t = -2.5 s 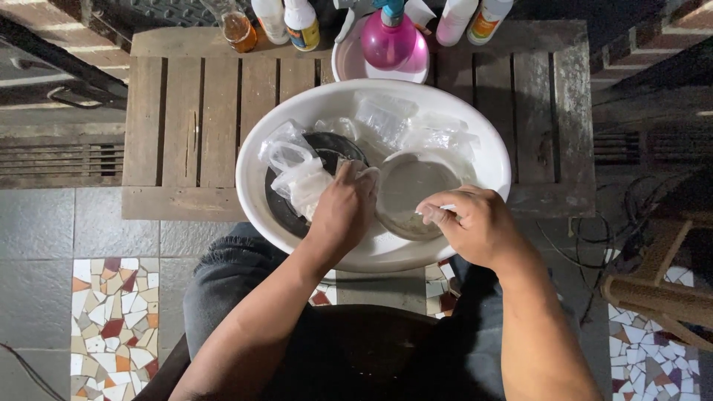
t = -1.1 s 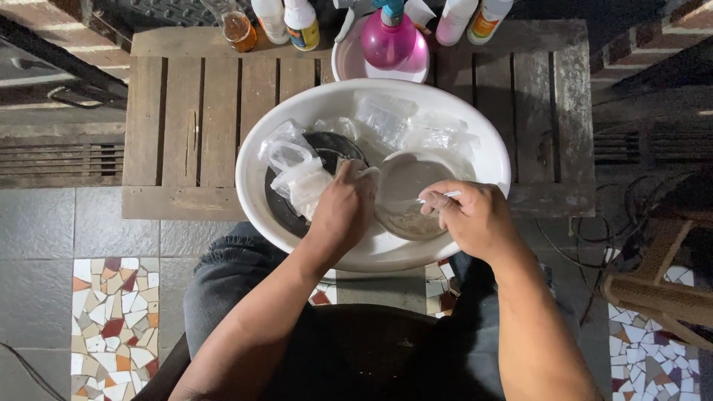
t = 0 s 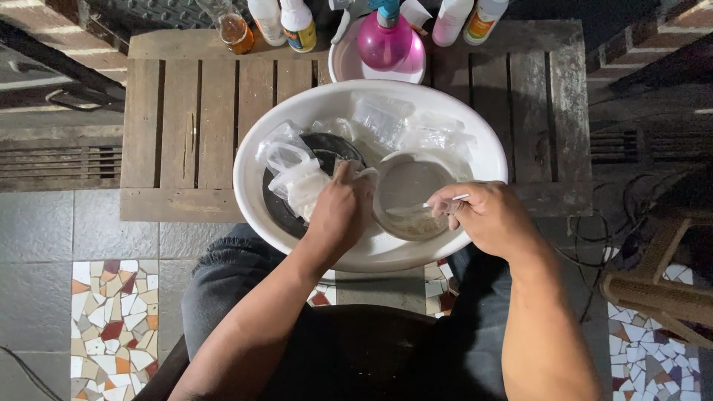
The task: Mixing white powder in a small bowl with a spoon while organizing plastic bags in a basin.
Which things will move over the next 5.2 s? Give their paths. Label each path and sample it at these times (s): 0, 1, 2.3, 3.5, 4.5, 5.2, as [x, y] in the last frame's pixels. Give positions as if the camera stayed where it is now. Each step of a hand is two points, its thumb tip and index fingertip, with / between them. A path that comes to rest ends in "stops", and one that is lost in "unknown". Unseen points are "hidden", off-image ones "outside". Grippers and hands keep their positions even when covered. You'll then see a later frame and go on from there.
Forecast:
white plastic spoon: [427, 205] [440, 207] [453, 201] [467, 196] [458, 197] [456, 180]
right hand: [437, 202]/[433, 212] [447, 200]/[444, 214] [467, 191]/[462, 204] [490, 186]/[480, 192] [467, 195]/[467, 192] [468, 174]/[473, 173]

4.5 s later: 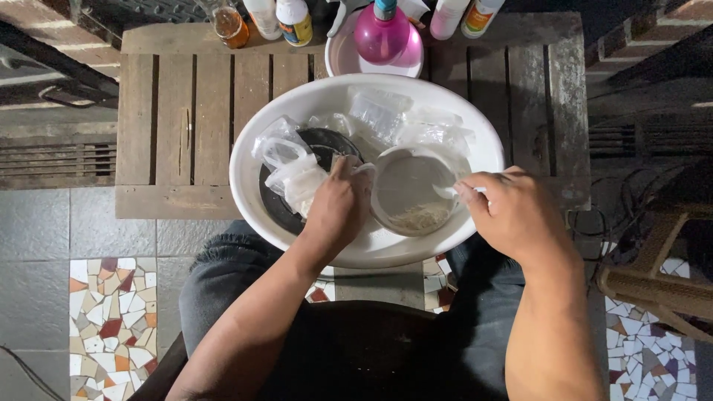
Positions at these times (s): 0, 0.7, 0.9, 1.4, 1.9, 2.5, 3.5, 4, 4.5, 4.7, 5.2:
white plastic spoon: [457, 192] [455, 175] [456, 190] [451, 197] [452, 197] [448, 201] [443, 203] [432, 208] [421, 213] [441, 199] [450, 185]
left hand: [363, 190]/[362, 192] [363, 187]/[363, 188] [365, 188]/[364, 189] [365, 186]/[362, 190] [364, 186]/[362, 189] [365, 186]/[363, 189] [365, 186]/[363, 186] [364, 187]/[361, 187] [359, 191]/[362, 186] [348, 185]/[355, 177] [346, 181]/[355, 168]
right hand: [465, 189]/[465, 187] [466, 169]/[472, 167] [467, 181]/[469, 183] [463, 190]/[463, 193] [465, 188]/[464, 188] [459, 196]/[456, 196] [452, 199]/[451, 199] [441, 208]/[441, 209] [428, 215]/[427, 215] [443, 202]/[439, 199] [463, 182]/[461, 185]

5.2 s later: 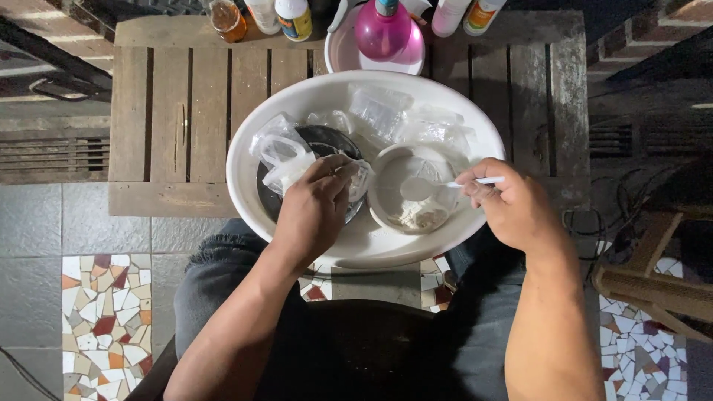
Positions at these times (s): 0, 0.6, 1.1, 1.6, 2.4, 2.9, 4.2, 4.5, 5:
white plastic spoon: [450, 185] [453, 179] [453, 172] [453, 173] [439, 190] [432, 194] [453, 183] [449, 180] [402, 186]
left hand: [345, 181]/[355, 167] [349, 183]/[357, 169] [349, 184]/[356, 170] [348, 185]/[356, 170] [346, 188]/[360, 170] [352, 187]/[365, 171] [353, 188]/[365, 170] [355, 190]/[367, 170] [362, 194]/[377, 174]
right hand: [464, 182]/[462, 186] [469, 169]/[463, 172] [474, 161]/[464, 165] [473, 166]/[461, 170] [453, 180]/[447, 186] [441, 180]/[436, 188] [481, 167]/[469, 168] [482, 164]/[471, 162] [416, 193]/[407, 183]

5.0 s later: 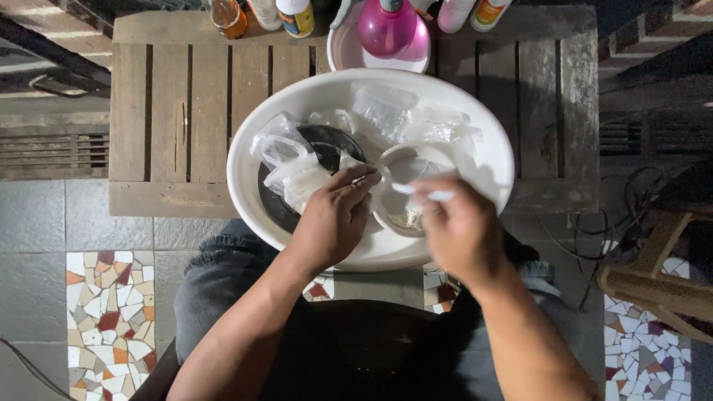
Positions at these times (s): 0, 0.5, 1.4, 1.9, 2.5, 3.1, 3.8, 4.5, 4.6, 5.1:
white plastic spoon: [405, 188] [386, 202] [428, 195] [438, 203] [438, 199] [438, 197] [463, 179] [404, 187] [425, 179] [423, 198]
left hand: [364, 196]/[380, 175] [354, 191]/[366, 173] [344, 184]/[356, 167] [346, 185]/[357, 169] [347, 186]/[357, 170] [349, 186]/[361, 168] [354, 185]/[366, 165] [355, 185]/[369, 163] [352, 184]/[365, 162] [351, 182]/[365, 167]
right hand: [419, 196]/[410, 185] [411, 212]/[387, 211] [444, 185]/[433, 187] [454, 189]/[449, 200] [449, 183]/[445, 192] [451, 181]/[447, 195] [498, 166]/[483, 163] [419, 193]/[406, 189] [455, 178]/[441, 176] [441, 193]/[432, 191]

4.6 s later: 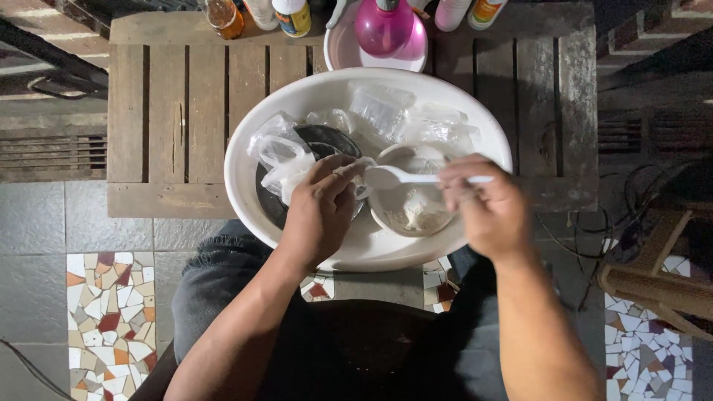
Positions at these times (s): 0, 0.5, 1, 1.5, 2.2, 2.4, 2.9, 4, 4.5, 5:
white plastic spoon: [423, 178] [421, 197] [440, 202] [448, 184] [434, 196] [434, 198] [438, 195] [442, 192] [448, 171] [402, 186]
right hand: [453, 178]/[439, 175] [439, 193]/[430, 190] [451, 192]/[446, 199] [470, 176]/[463, 180] [441, 188]/[439, 192] [446, 187]/[444, 198] [450, 182]/[448, 197] [459, 176]/[449, 185] [483, 158]/[470, 159] [415, 193]/[405, 187]

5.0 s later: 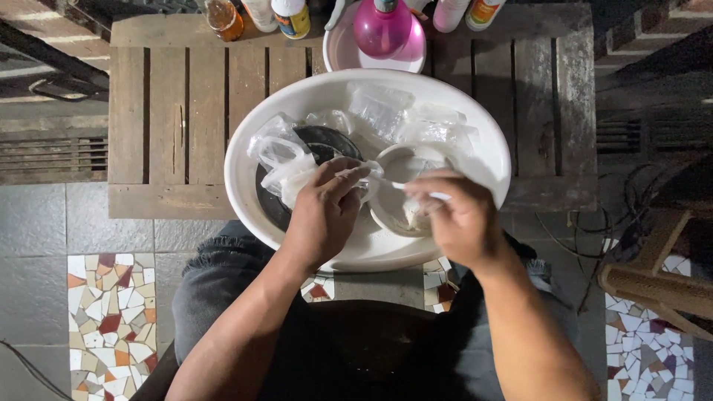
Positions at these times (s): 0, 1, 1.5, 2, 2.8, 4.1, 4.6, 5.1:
white plastic spoon: [401, 186] [437, 206] [424, 198] [449, 181] [466, 158] [439, 193] stops
small clear plastic bag of powder: [367, 178] [352, 177] [340, 177] [346, 172] [353, 177] [358, 178] stops
left hand: [355, 190]/[366, 168] [336, 188]/[347, 163] [319, 176]/[332, 162] [324, 176]/[342, 160] [336, 183]/[350, 163] [346, 185]/[356, 167] stops
right hand: [414, 193]/[404, 187] [444, 195]/[440, 207] [439, 194]/[435, 200] [463, 175]/[460, 180] [487, 152]/[479, 155] [451, 178]/[447, 190] stops

